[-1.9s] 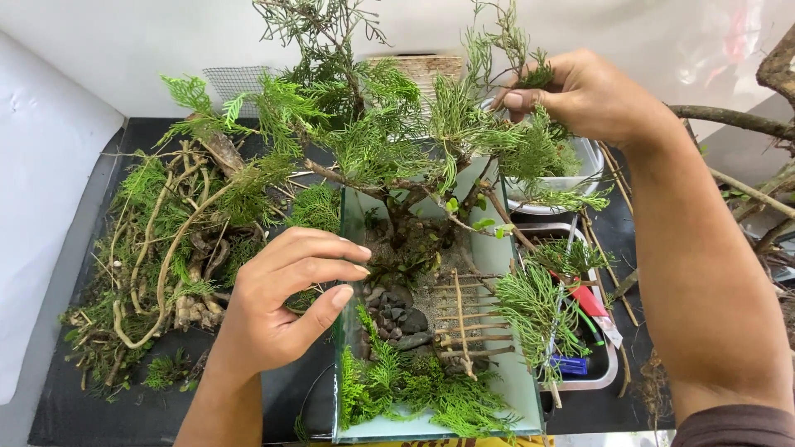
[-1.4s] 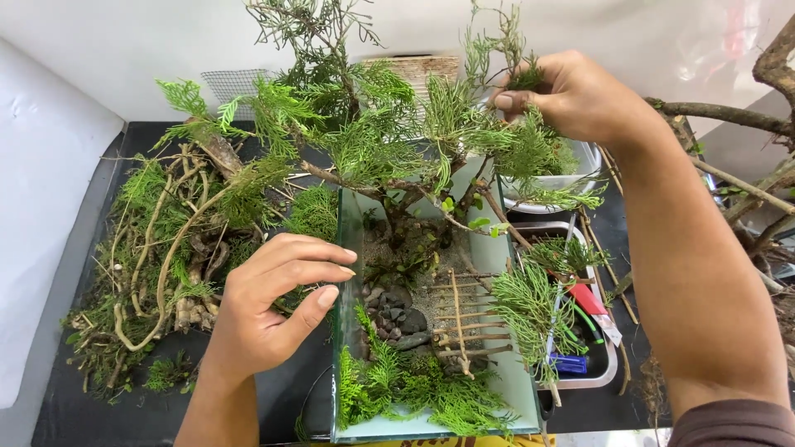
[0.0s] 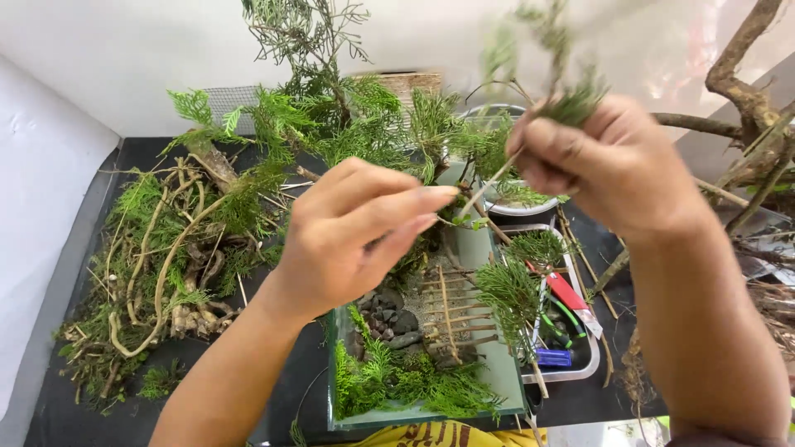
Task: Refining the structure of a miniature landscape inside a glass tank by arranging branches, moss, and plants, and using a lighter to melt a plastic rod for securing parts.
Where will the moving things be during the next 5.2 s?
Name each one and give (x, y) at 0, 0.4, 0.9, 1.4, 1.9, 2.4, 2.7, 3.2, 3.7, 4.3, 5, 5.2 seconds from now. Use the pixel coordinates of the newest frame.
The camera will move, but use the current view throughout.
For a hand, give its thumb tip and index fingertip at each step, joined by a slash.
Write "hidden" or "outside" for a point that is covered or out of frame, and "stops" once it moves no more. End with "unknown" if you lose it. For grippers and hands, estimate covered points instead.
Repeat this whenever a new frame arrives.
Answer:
green conifer sprig: (544, 97) (494, 144) (237, 206) (213, 283) (262, 324) (317, 369) (360, 348) (324, 384) (334, 377) (293, 342) (323, 336) (331, 341)
translucent glue stick: (540, 300) (540, 300) (540, 300) (540, 300) (544, 314) (556, 382) (452, 361) (360, 360) (329, 364) (291, 351) (310, 352) (309, 360)
blue lighter: (553, 358) (553, 358) (553, 358) (553, 358) (553, 358) (553, 358) (553, 358) (553, 358) (553, 358) (548, 355) (654, 286) (545, 269)
left hand: (430, 212)/(443, 194) (438, 242)/(470, 234) (246, 305)/(240, 296) (276, 316)/(284, 297) (311, 314)/(315, 289) (387, 358)/(404, 357) (433, 342)/(446, 345) (364, 326)/(383, 332) (333, 326)/(354, 335) (312, 279)/(329, 291) (356, 287)/(362, 302) (351, 293)/(358, 311)
right hand: (534, 134)/(517, 154) (487, 191)/(455, 199) (585, 239)/(584, 239) (566, 272)/(567, 285) (565, 265)/(563, 274) (555, 324)/(546, 330) (455, 358)/(449, 374) (606, 261)/(595, 266) (549, 344)/(554, 339) (552, 368)/(563, 357) (681, 301)/(640, 264) (567, 262)/(518, 257)

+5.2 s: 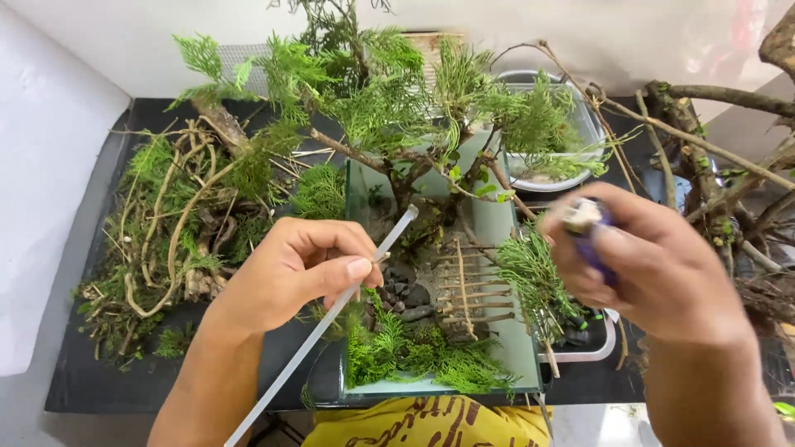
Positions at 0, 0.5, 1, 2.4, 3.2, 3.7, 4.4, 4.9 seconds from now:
green conifer sprig: (342, 310) (317, 308) stops
translucent glue stick: (319, 329) (295, 312) (272, 312) (268, 318) stops
blue lighter: (593, 238) (438, 217) (441, 229) stops
left hand: (364, 262)/(371, 281) (339, 256)/(349, 273) (349, 258)/(358, 278) (351, 258)/(365, 274) (352, 257)/(359, 276) stops
right hand: (602, 237)/(545, 231) (429, 185)/(450, 248) (435, 196)/(447, 255) (437, 191)/(445, 254) stops

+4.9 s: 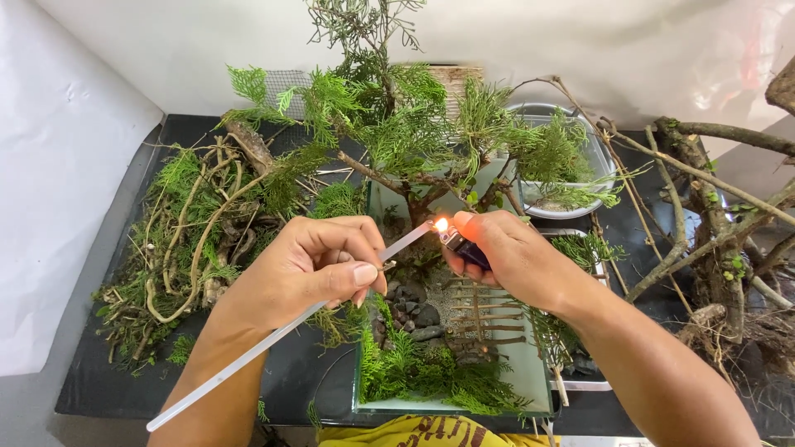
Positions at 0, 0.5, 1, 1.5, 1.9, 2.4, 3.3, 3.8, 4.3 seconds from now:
green conifer sprig: (338, 320) (339, 323) (340, 323) (371, 321) (372, 316) (361, 288) (355, 276) (355, 276) (371, 299)
translucent glue stick: (292, 327) (293, 327) (295, 326) (328, 326) (334, 322) (334, 333) (330, 325) (330, 326) (336, 319)
blue lighter: (466, 247) (466, 248) (471, 245) (479, 228) (479, 238) (476, 248) (471, 245) (472, 243) (479, 230)
left hand: (377, 271)/(381, 289) (378, 271)/(380, 288) (377, 270)/(380, 287) (391, 263)/(405, 274) (391, 262)/(407, 271) (405, 278)/(418, 284) (401, 267)/(409, 276) (400, 264)/(403, 280) (392, 256)/(409, 266)
right hand: (455, 213)/(459, 270) (455, 214)/(462, 274) (464, 200)/(452, 271) (432, 241)/(434, 252) (466, 219)/(445, 257) (473, 213)/(460, 262) (469, 213)/(455, 257) (471, 207)/(460, 257) (434, 247)/(419, 231)

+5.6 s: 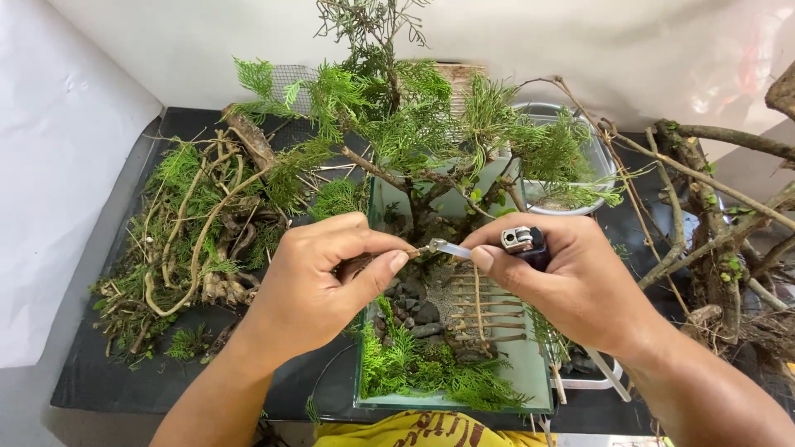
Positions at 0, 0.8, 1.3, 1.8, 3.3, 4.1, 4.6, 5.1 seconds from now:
green conifer sprig: (358, 266) (361, 271) (358, 270) (358, 270) (319, 257) (327, 260) (359, 260) (408, 265)
translucent glue stick: (528, 308) (524, 310) (526, 308) (518, 302) (601, 274) (576, 306) stops
blue lighter: (525, 246) (524, 251) (526, 252) (524, 261) (640, 228) (587, 300) (560, 342) (560, 342)
left hand: (400, 258)/(410, 249) (405, 266)/(420, 252) (405, 264)/(418, 248) (407, 261)/(414, 244) (344, 239)/(353, 240) (353, 238)/(364, 238) (382, 198)/(388, 205) (436, 197)/(441, 203)
right hand: (473, 256)/(463, 262) (474, 259)/(462, 261) (475, 261)/(466, 258) (471, 273)/(461, 268) (619, 225)/(611, 234) (572, 298)/(588, 292) (639, 251)/(649, 252) (469, 275)/(470, 270)

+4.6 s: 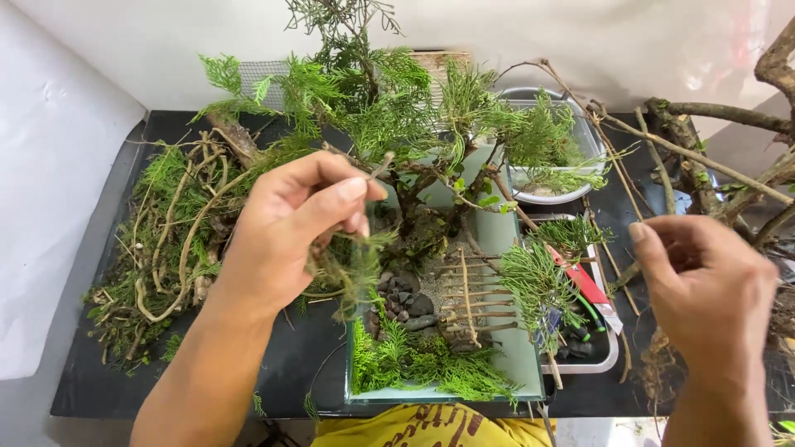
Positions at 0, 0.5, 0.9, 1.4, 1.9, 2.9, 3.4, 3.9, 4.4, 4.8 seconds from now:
green conifer sprig: (342, 255) (391, 256) (406, 269) (638, 102) (626, 39) (617, 25) (588, 35) (573, 43) (562, 41) (569, 28)
left hand: (361, 190)/(369, 197) (416, 186)/(422, 192) (437, 194)/(450, 202) (420, 160)/(442, 154) (575, 32)/outside (562, 38)/outside (514, 72)/(523, 34) (546, 111)/(530, 58) (556, 93)/(545, 45) (551, 75)/(541, 35)
right hand: (630, 232)/(639, 233) (451, 264)/(452, 258) (419, 235)/(415, 231) (546, 56)/(569, 89) (539, 70)/(524, 60) (598, 43)/(570, 7) (593, 43)/(595, 30) (577, 64)/(582, 43) (563, 58)/(567, 77) (560, 46)/(564, 64)

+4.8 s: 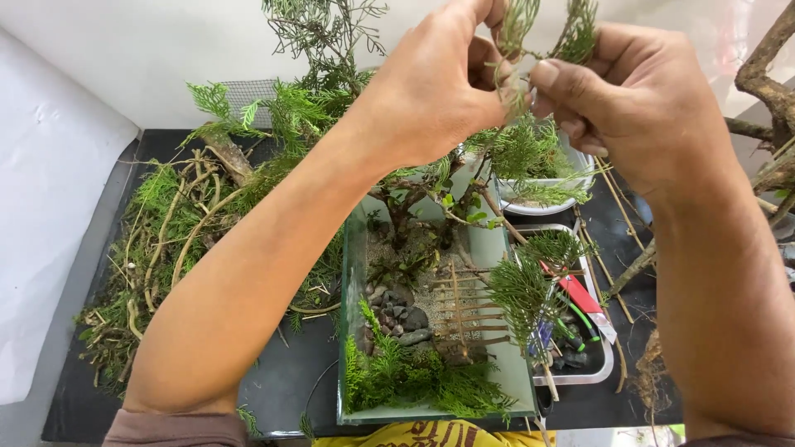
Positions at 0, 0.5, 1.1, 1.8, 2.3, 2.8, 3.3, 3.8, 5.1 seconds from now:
green conifer sprig: (540, 52) (600, 29) (587, 26) (575, 33) (535, 50) (515, 65) (514, 71) (513, 76) (510, 79)
left hand: (525, 97)/(513, 60) (466, 156)/(464, 159) (452, 160)/(460, 149) (443, 148)/(452, 141) (435, 144)/(447, 134) (440, 153)/(448, 135) (440, 151)/(449, 134) (438, 152)/(449, 134) (450, 154)/(453, 142)
right hand: (534, 68)/(539, 85) (622, 16)/(628, 36) (611, 6)/(618, 20) (560, 53)/(558, 55) (525, 72)/(522, 71) (503, 95)/(497, 104) (502, 100)/(495, 106) (500, 102)/(492, 109) (492, 114)/(493, 109)

